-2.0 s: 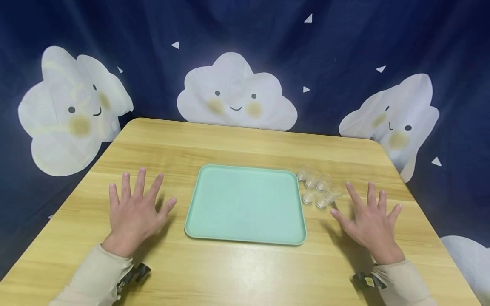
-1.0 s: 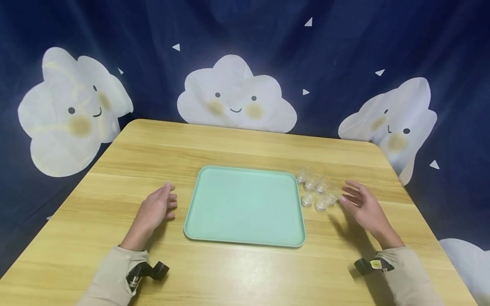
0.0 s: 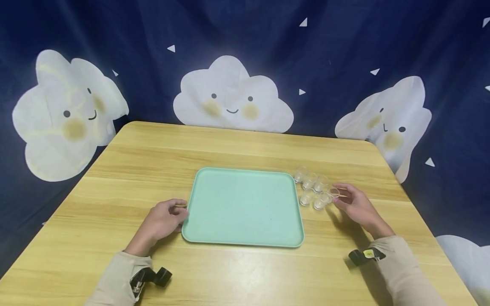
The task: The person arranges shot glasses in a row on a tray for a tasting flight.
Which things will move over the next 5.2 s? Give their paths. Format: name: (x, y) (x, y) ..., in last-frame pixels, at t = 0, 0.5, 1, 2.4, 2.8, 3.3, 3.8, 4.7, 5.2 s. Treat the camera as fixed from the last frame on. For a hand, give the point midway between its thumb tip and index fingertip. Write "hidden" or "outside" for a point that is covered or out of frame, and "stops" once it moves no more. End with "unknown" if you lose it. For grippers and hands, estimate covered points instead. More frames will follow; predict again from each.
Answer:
clear shot glass: (331, 196) (332, 197) (337, 197) (335, 179) (328, 176) (312, 175) (295, 174) (264, 173) (246, 176)
right hand: (333, 192) (331, 194) (338, 192) (336, 174) (328, 171) (313, 170) (293, 170) (261, 171) (242, 173)

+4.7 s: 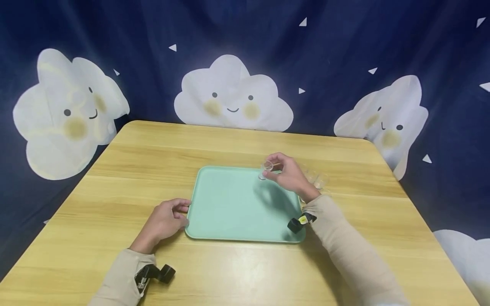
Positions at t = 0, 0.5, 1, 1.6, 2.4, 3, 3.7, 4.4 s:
clear shot glass: (266, 171) (248, 173) (234, 177) (216, 183) (206, 187) (206, 188) stops
right hand: (263, 168) (244, 170) (229, 174) (212, 180) (201, 186) (201, 187) (235, 178) (295, 172)

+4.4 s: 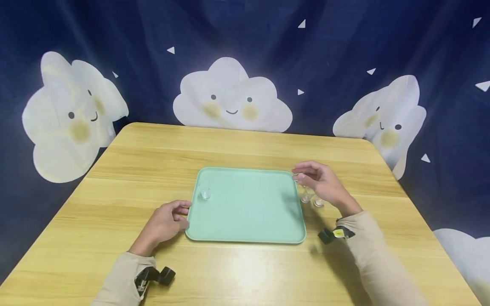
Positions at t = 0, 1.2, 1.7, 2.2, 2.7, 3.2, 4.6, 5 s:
clear shot glass: (319, 201) (319, 201) (322, 199) (323, 198) (325, 195) (324, 191) (298, 182) (289, 181)
right hand: (296, 173) (323, 191) (322, 198) (323, 196) (325, 194) (323, 189) (296, 179) (287, 179)

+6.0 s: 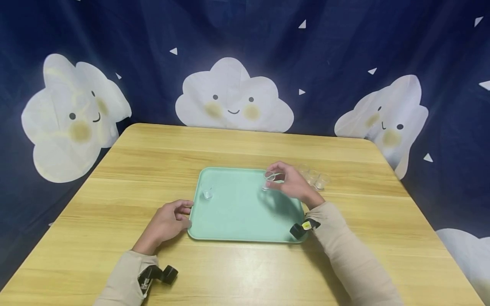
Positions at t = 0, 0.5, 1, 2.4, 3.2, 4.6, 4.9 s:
clear shot glass: (268, 182) (259, 182) (249, 184) (230, 188) (226, 189) stops
right hand: (265, 179) (255, 179) (245, 182) (225, 187) (223, 188) (292, 164) (304, 168)

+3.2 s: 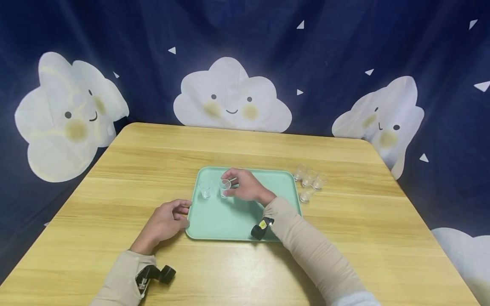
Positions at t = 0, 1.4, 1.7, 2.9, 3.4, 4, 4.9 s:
clear shot glass: (305, 196) (305, 196) (305, 196) (308, 195) (308, 192) (302, 188) (285, 184)
right hand: (221, 187) (291, 164) (303, 168) (304, 193) (305, 188) (299, 184) (282, 180)

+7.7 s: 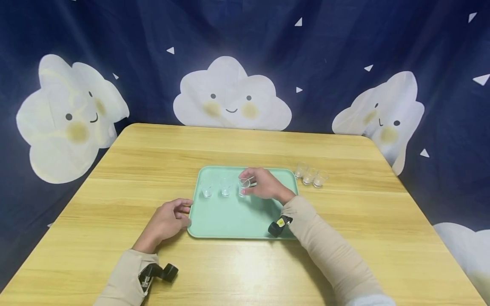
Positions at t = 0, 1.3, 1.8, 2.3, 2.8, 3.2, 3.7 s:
right hand: (239, 187) (293, 158) (321, 154) (324, 165) (321, 172) (319, 174) (323, 173)

